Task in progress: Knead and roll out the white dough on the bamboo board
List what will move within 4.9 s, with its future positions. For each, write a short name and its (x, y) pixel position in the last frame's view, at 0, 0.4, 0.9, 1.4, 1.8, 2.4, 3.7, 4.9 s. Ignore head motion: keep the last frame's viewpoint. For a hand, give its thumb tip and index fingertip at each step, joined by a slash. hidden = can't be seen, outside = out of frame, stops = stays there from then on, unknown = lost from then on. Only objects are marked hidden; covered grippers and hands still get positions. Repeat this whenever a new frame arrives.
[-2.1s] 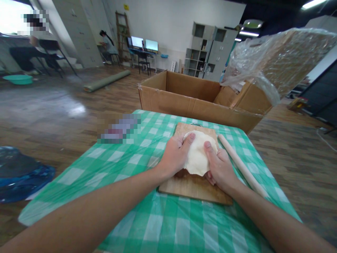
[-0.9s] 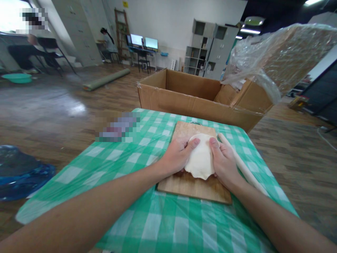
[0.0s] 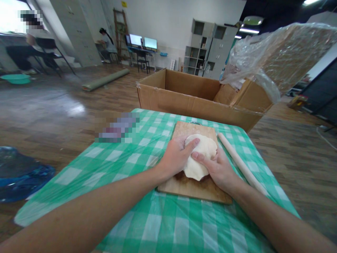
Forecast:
flat white dough: (200, 155) (205, 148) (204, 150) (204, 149) (204, 148) (202, 142) (203, 144) (193, 148)
left hand: (200, 140)/(201, 145) (200, 139)/(202, 146) (199, 138)/(202, 147) (198, 136)/(201, 149) (199, 139)/(199, 148) (199, 139)/(198, 145) (201, 143)/(201, 143) (188, 129)/(188, 140)
right hand: (193, 154)/(192, 145) (200, 146)/(199, 143) (200, 146)/(200, 145) (201, 145)/(199, 144) (201, 145)/(198, 144) (195, 153)/(195, 144) (199, 148)/(198, 152) (196, 154)/(198, 171)

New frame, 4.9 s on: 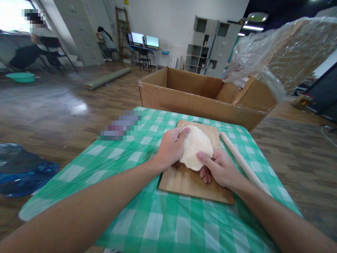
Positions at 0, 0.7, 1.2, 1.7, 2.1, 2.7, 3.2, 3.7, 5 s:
flat white dough: (195, 147) (191, 143) (193, 145) (202, 148) (206, 150) (202, 158) (205, 155) (202, 162) (201, 170)
left hand: (191, 128)/(190, 139) (188, 124)/(188, 135) (191, 127)/(192, 136) (206, 148)/(205, 142) (205, 146)/(206, 150) (203, 146)/(203, 154) (207, 144)/(210, 147) (206, 147)/(206, 149) (204, 145)/(203, 153)
right hand: (198, 153)/(200, 171) (204, 146)/(201, 161) (208, 144)/(200, 153) (208, 143)/(205, 140) (208, 141)/(208, 139) (204, 147)/(203, 147) (214, 138)/(207, 145) (204, 145)/(203, 153) (204, 146)/(202, 159)

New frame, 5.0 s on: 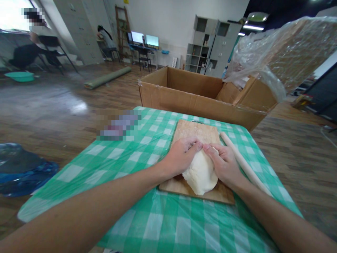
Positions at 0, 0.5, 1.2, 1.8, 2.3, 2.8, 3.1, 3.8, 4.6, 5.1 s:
flat white dough: (201, 170) (199, 173) (202, 162) (200, 165) (200, 169) (202, 162) (200, 165) (205, 153) (208, 153) (206, 161)
left hand: (205, 145)/(203, 153) (207, 146)/(203, 155) (207, 148)/(201, 151) (207, 147)/(202, 156) (206, 148)/(203, 156) (204, 144)/(203, 152) (204, 146)/(202, 155) (203, 139)/(205, 144) (204, 143)/(204, 149) (204, 144)/(202, 152)
right hand: (204, 146)/(202, 160) (204, 147)/(204, 159) (211, 140)/(204, 149) (208, 142)/(204, 155) (204, 146)/(204, 158) (211, 141)/(209, 152) (204, 146)/(203, 155) (216, 137)/(213, 146) (218, 137)/(217, 145) (213, 139)/(210, 151)

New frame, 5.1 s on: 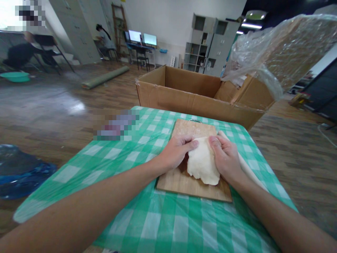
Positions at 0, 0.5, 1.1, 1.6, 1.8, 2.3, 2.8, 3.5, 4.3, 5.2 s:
flat white dough: (203, 160) (202, 163) (202, 160) (201, 159) (198, 164) (202, 156) (201, 155) (205, 154) (201, 138) (192, 150)
left hand: (201, 143)/(199, 151) (202, 141)/(198, 151) (201, 140)/(205, 146) (196, 133)/(199, 147) (197, 135)/(197, 150) (200, 136)/(202, 146) (199, 133)/(201, 145) (203, 142)/(205, 152) (191, 141)/(199, 139) (195, 158)/(196, 140)
right hand: (211, 137)/(208, 150) (211, 138)/(208, 154) (204, 142)/(200, 146) (206, 140)/(199, 148) (206, 140)/(203, 157) (213, 135)/(203, 143) (209, 138)/(206, 144) (210, 136)/(209, 143) (208, 141)/(205, 136) (195, 154)/(194, 138)

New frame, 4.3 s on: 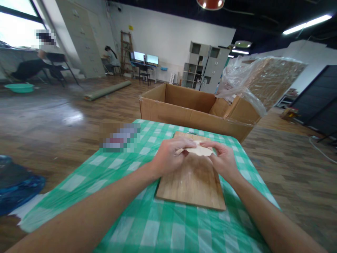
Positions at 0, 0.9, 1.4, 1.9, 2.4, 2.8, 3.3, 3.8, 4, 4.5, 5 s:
flat white dough: (197, 150) (189, 161) (194, 161) stops
wooden rolling pin: (230, 169) (230, 169) (230, 169) (232, 162) (199, 162) (197, 158) (197, 163) (195, 154) (195, 154) (196, 162) (198, 163)
left hand: (188, 153)/(195, 151) (193, 169)/(193, 151) (193, 165)/(193, 149) (185, 142)/(185, 139) (189, 156)/(188, 153) (189, 153)/(187, 154) (189, 156)/(186, 148) (188, 144)/(185, 139) (188, 144)/(185, 137) (186, 151)/(185, 147) (187, 154)/(185, 145)
right hand: (204, 152)/(201, 148) (192, 165)/(192, 150) (201, 155)/(199, 145) (231, 167)/(237, 174) (205, 166)/(207, 166) (203, 157)/(203, 155) (201, 162)/(202, 150) (199, 150)/(194, 145) (199, 149)/(195, 144) (200, 160)/(201, 150) (202, 162)/(198, 150)

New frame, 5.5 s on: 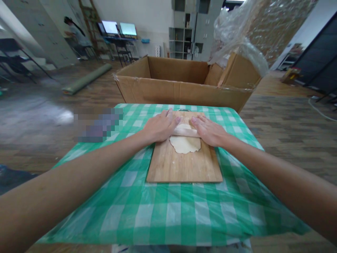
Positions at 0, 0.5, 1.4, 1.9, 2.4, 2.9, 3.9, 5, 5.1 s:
wooden rolling pin: (185, 132) (185, 136) (185, 138) (184, 130) (184, 135) (183, 142) (182, 127) (184, 138) (182, 137)
left hand: (179, 118)/(173, 110) (176, 124)/(174, 121) (178, 132)/(174, 123) (180, 119)/(175, 113) (178, 125)/(174, 118) (179, 146)/(173, 128) (177, 117)/(176, 111) (176, 142)/(174, 125) (176, 138)/(175, 124)
right hand: (193, 124)/(189, 119) (197, 133)/(190, 125) (191, 138)/(190, 126) (188, 122)/(186, 116) (188, 133)/(188, 123) (188, 154)/(190, 132) (187, 121)/(182, 116) (186, 152)/(190, 130) (187, 147)/(189, 128)

